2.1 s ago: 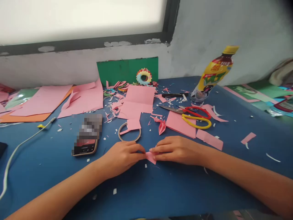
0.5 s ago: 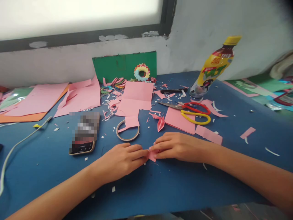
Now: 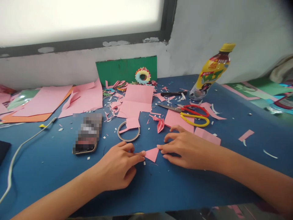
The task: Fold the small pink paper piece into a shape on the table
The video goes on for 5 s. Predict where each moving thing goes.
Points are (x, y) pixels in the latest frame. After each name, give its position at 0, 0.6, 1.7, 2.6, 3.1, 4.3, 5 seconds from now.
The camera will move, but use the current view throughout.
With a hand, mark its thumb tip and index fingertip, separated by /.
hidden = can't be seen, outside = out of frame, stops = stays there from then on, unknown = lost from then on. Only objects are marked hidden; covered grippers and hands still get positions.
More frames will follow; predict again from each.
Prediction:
small folded pink paper piece: (152, 155) (153, 156) (155, 146) (153, 133) (153, 139) (150, 135) (151, 136)
left hand: (133, 167)/(147, 160) (150, 155)/(147, 154) (152, 147)/(154, 147) (146, 135)/(147, 132) (150, 138)/(152, 133) (144, 134)/(147, 135) (145, 137)/(147, 137)
right hand: (164, 155)/(161, 154) (154, 155)/(151, 151) (159, 142)/(157, 145) (157, 140)/(152, 143) (156, 145)/(160, 149) (157, 138)/(152, 138) (158, 139)/(152, 139)

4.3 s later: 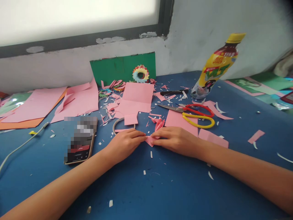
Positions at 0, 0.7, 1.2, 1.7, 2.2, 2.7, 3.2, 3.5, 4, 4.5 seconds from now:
small folded pink paper piece: (150, 141) (151, 141) (151, 142) (150, 142) (151, 143) (154, 144) (156, 138) (158, 140) (155, 135) (155, 138)
left hand: (143, 140)/(147, 139) (144, 143)/(146, 142) (141, 147)/(150, 144) (138, 145)/(144, 142) (149, 141)/(148, 141) (152, 143)/(153, 144) (149, 140)/(153, 133) (154, 143)/(158, 142) (148, 134)/(148, 139) (159, 140)/(155, 146)
right hand: (158, 144)/(152, 143) (159, 145)/(153, 145) (160, 145)/(150, 144) (164, 140)/(157, 141) (155, 141)/(151, 138) (157, 141)/(158, 146) (164, 136)/(164, 139) (163, 137)/(161, 141) (170, 123)/(167, 122) (158, 150)/(156, 135)

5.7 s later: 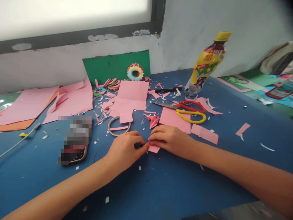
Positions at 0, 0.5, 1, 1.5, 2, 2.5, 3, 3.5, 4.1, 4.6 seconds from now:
small folded pink paper piece: (154, 147) (153, 149) (153, 149) (153, 149) (153, 149) (154, 146) (152, 142) stops
left hand: (148, 145)/(146, 149) (143, 147)/(149, 148) (143, 151)/(144, 151) (144, 153)/(147, 149) (144, 156)/(145, 151) (150, 153)/(143, 150) (150, 148)/(149, 148) (148, 147)/(150, 148) (144, 153)/(149, 151) (146, 159)/(152, 149)
right hand: (150, 143)/(149, 143) (157, 144)/(152, 146) (158, 145)/(154, 147) (158, 146)/(154, 147) (157, 146)/(152, 146) (162, 159)/(154, 141) (157, 143)/(157, 147) (156, 140)/(159, 143) stops

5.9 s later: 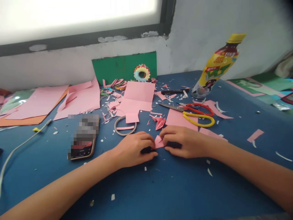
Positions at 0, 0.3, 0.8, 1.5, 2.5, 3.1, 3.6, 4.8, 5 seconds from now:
small folded pink paper piece: (159, 142) (158, 142) (155, 142) (159, 143) (156, 146) (154, 135) (159, 145) (164, 149) (164, 150)
left hand: (156, 154)/(155, 151) (156, 149)/(155, 150) (153, 145)/(153, 144) (158, 150)/(158, 152) (154, 142)/(156, 143) (156, 141)/(151, 125) (155, 144)/(152, 145) (157, 149)/(159, 149) (158, 150)/(160, 148)
right hand: (168, 147)/(165, 149) (163, 145)/(161, 146) (157, 139)/(159, 138) (165, 150)/(166, 149) (157, 146)/(162, 146) (159, 137)/(157, 133) (161, 138)/(153, 136) (166, 145)/(162, 147) (169, 146)/(162, 146)

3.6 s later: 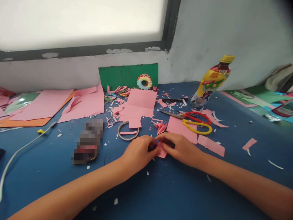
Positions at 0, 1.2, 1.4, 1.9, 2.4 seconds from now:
small folded pink paper piece: (161, 150) (166, 155) stops
left hand: (158, 149)/(155, 150) (159, 154)/(162, 154) (160, 155)/(162, 153) (160, 155)/(162, 157) (158, 160)/(157, 163)
right hand: (164, 144)/(156, 141) (169, 151)/(164, 152) (171, 152)/(165, 152) (173, 154)/(167, 154) (175, 154)/(166, 154)

